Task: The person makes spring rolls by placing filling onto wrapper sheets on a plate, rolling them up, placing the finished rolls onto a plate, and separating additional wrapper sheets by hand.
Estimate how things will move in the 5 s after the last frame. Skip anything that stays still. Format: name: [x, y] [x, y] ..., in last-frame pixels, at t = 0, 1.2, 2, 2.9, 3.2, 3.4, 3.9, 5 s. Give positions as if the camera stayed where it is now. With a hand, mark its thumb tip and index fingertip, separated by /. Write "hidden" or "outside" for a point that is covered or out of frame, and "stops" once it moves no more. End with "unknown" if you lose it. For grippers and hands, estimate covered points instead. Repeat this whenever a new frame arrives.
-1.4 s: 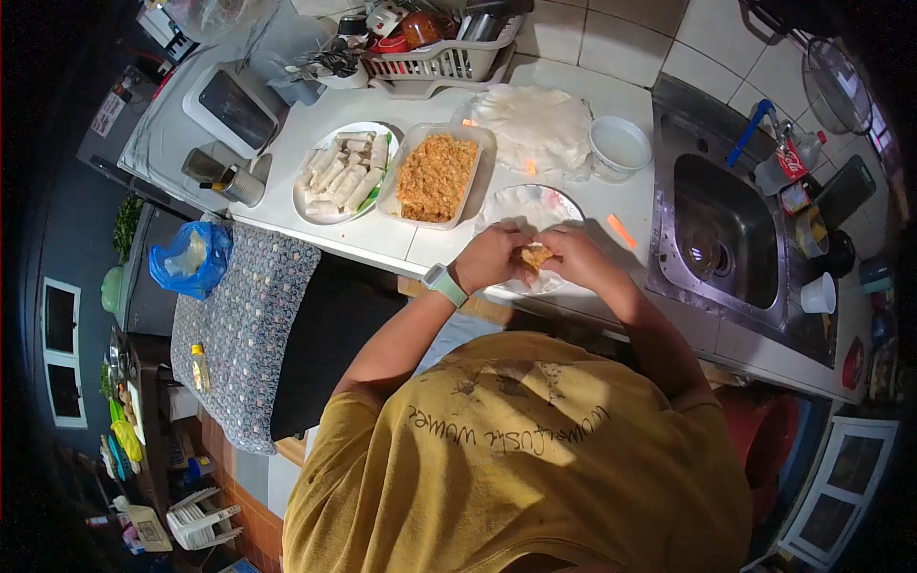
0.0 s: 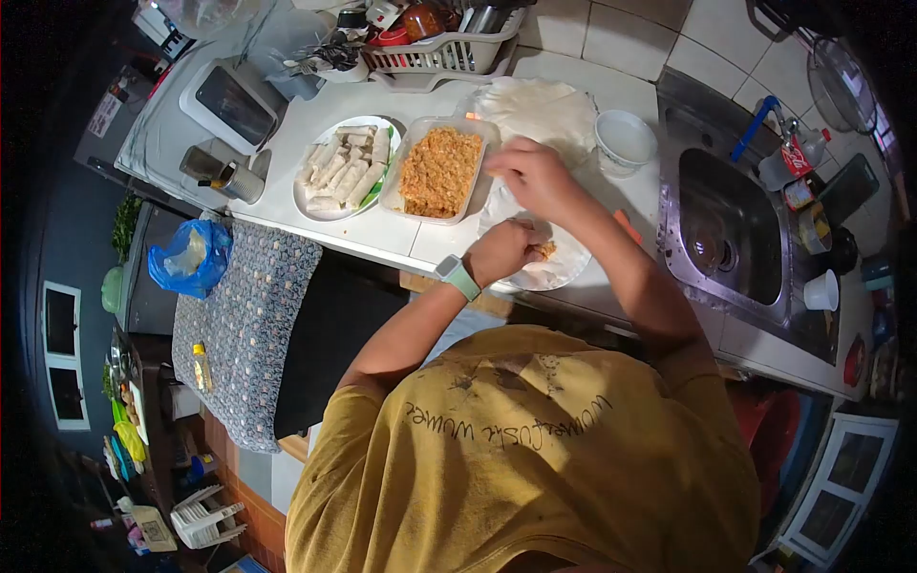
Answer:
white spring roll wrapper: [552, 258] [552, 258] [533, 226] [531, 217] [518, 219] [519, 220] [520, 228] [536, 230]
left hand: [537, 259]/[547, 241] [516, 266]/[521, 248] [526, 240]/[526, 225] [540, 256]/[543, 229] [499, 239]/[488, 218] [495, 243]/[487, 234] [498, 234]/[489, 230] [538, 249]/[535, 235]
right hand: [498, 170]/[490, 164] [545, 260]/[544, 253] [549, 236]/[547, 227] [559, 241]/[553, 234] [543, 250]/[529, 236] [546, 254]/[531, 241] [533, 262]/[535, 245] [539, 269]/[540, 238]

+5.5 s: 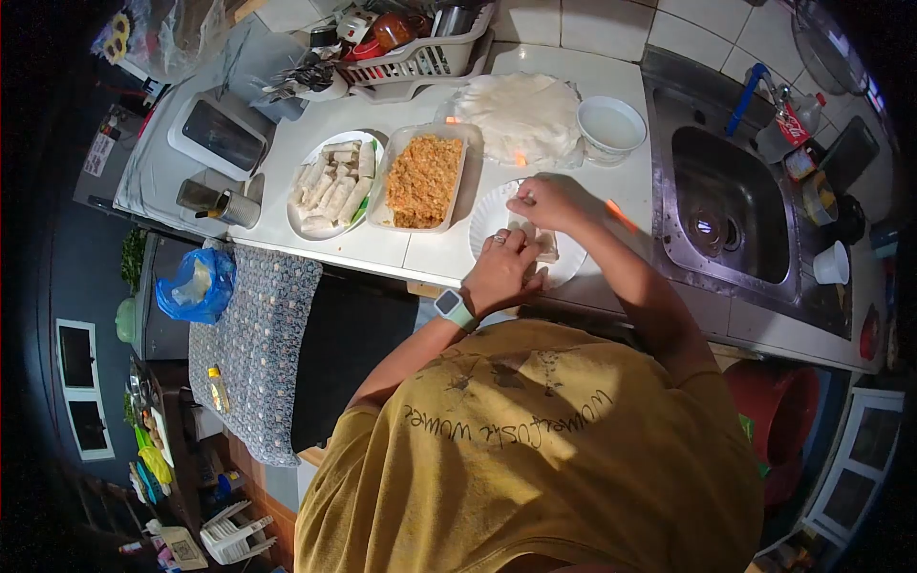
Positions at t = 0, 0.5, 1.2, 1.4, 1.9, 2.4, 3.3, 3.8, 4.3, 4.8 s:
left hand: [537, 274]/[539, 244] [529, 274]/[526, 239] [520, 250]/[517, 240] [519, 252]/[518, 240] [516, 225]/[512, 219] [517, 224]/[515, 215] [512, 228]/[516, 212] [515, 255]/[521, 233] [528, 281]/[519, 236] [511, 263]/[518, 236]
right hand: [519, 206]/[523, 187] [541, 263]/[546, 242] [542, 256]/[538, 237] [536, 255]/[539, 245] [539, 218]/[537, 214] [554, 223]/[540, 221] [538, 228]/[539, 219] [581, 148]/[603, 132] [558, 174]/[559, 153] [518, 231]/[506, 197]

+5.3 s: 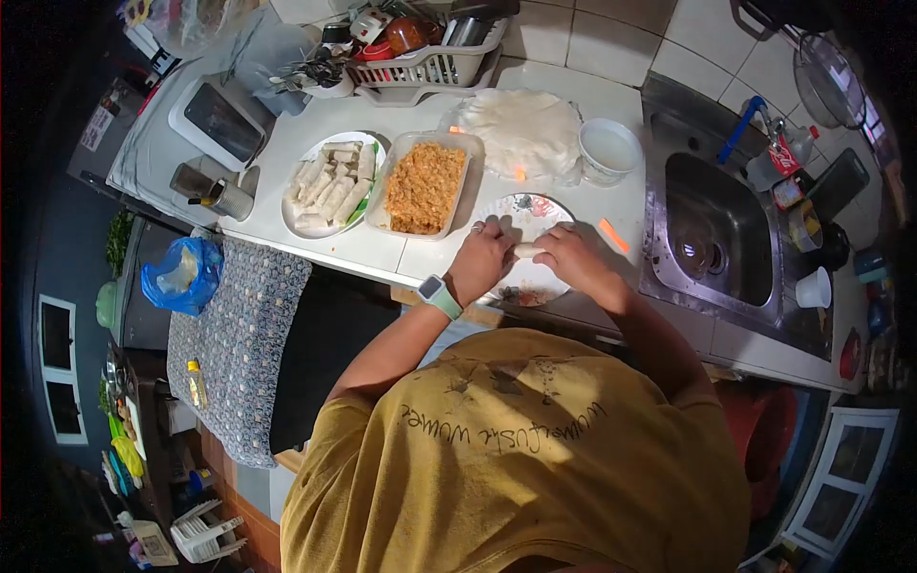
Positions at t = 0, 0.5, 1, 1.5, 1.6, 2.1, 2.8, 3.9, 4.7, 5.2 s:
white spring roll wrapper: [526, 249] [527, 240] [525, 229] [527, 233] [513, 233] [382, 172] [314, 173] stops
white spring roll wrapper: hidden hidden hidden hidden hidden hidden [487, 126] [469, 240] [469, 272] [450, 282]
left hand: [513, 255]/[511, 242] [514, 246]/[516, 236] [508, 233]/[513, 217] [510, 234]/[512, 220] [504, 242]/[506, 224] [365, 188]/[360, 182] [308, 304]/[275, 280] [459, 456]/[469, 475] [525, 310]/[529, 268] [527, 306]/[528, 267]
right hand: [538, 261]/[540, 247] [538, 242]/[531, 231] [533, 239]/[522, 216] [525, 242]/[514, 220] [522, 244]/[512, 223] [516, 198]/[513, 194] [538, 148]/[538, 131] [529, 176]/[531, 175] [477, 173]/[477, 166] [433, 219]/[424, 217]

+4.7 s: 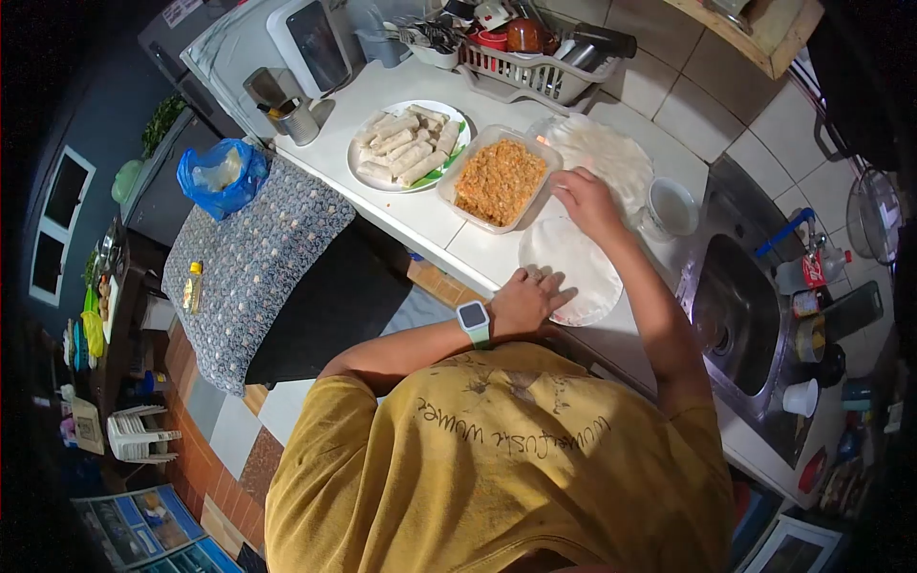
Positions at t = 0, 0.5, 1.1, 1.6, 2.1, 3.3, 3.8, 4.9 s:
white spring roll wrapper: [572, 268] [598, 262] stops
portion of orange filling: hidden hidden hidden [575, 270] [574, 285] [573, 285] [560, 286] [582, 288]
left hand: [554, 327]/[571, 290] [558, 324]/[572, 288] [557, 322]/[567, 287] [551, 308]/[543, 284] [558, 291]/[560, 273] [553, 296]/[555, 287] [543, 271]/[550, 254] [566, 287]/[562, 277]
right hand: [557, 187]/[559, 180] [495, 214]/[486, 208] [472, 213]/[465, 210] [574, 281]/[563, 258] [577, 291]/[575, 284] [577, 289]/[577, 289] [556, 291]/[556, 281] [579, 294]/[574, 287]

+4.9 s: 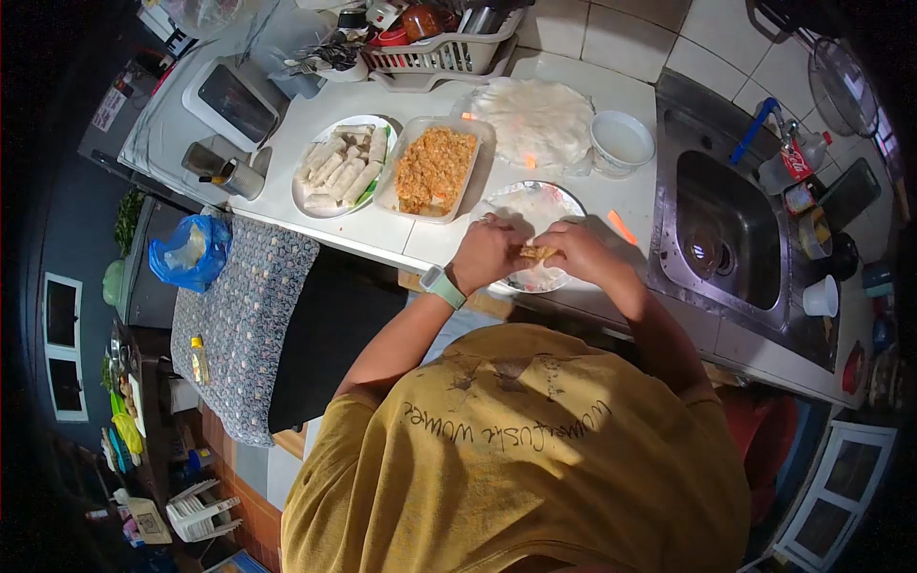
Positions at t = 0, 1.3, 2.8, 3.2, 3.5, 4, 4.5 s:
white spring roll wrapper: [530, 223] [530, 223] [530, 223] [530, 223] [516, 238] [509, 237] [521, 237]
portion of orange filling: [536, 252] [540, 253] [517, 256] [520, 256] stops
left hand: [528, 255]/[521, 246] [541, 263]/[543, 246] [426, 251]/[427, 244] [409, 184]/[412, 178] [487, 244]/[492, 234] [512, 289]/[513, 271] [515, 295]/[515, 274]
right hand: [545, 257]/[538, 252] [557, 249]/[554, 250] [529, 266]/[522, 249] [508, 235]/[508, 233] [514, 217]/[516, 215] [549, 279]/[546, 262] [540, 280]/[544, 274]

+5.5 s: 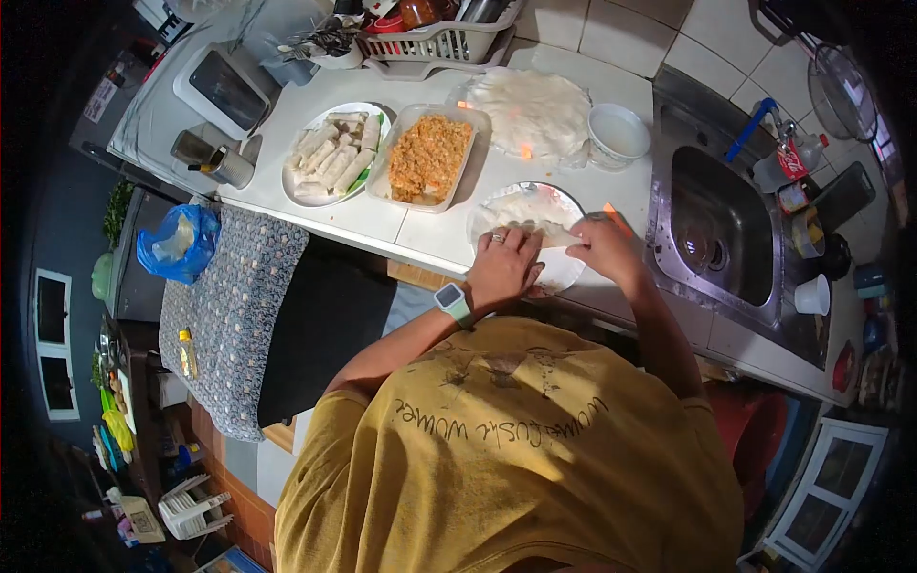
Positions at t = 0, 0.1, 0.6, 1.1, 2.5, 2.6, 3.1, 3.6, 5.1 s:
white spring roll wrapper: [533, 222] [533, 221] [521, 227] [520, 234] [517, 235] [517, 235] [531, 231] stops
left hand: [538, 268]/[540, 235] [539, 266]/[540, 231] [510, 238]/[506, 214] [521, 203]/[517, 191] [499, 247]/[488, 214] [505, 247]/[495, 215] [529, 257]/[528, 233] [536, 280]/[536, 253] [525, 257]/[525, 242]
right hand: [570, 244]/[571, 224] [570, 252]/[573, 239] [537, 251]/[527, 233] [544, 262]/[533, 250] [514, 255]/[531, 246] [515, 257]/[529, 244] [538, 262]/[541, 246] [515, 202]/[527, 198] [541, 259]/[540, 244]

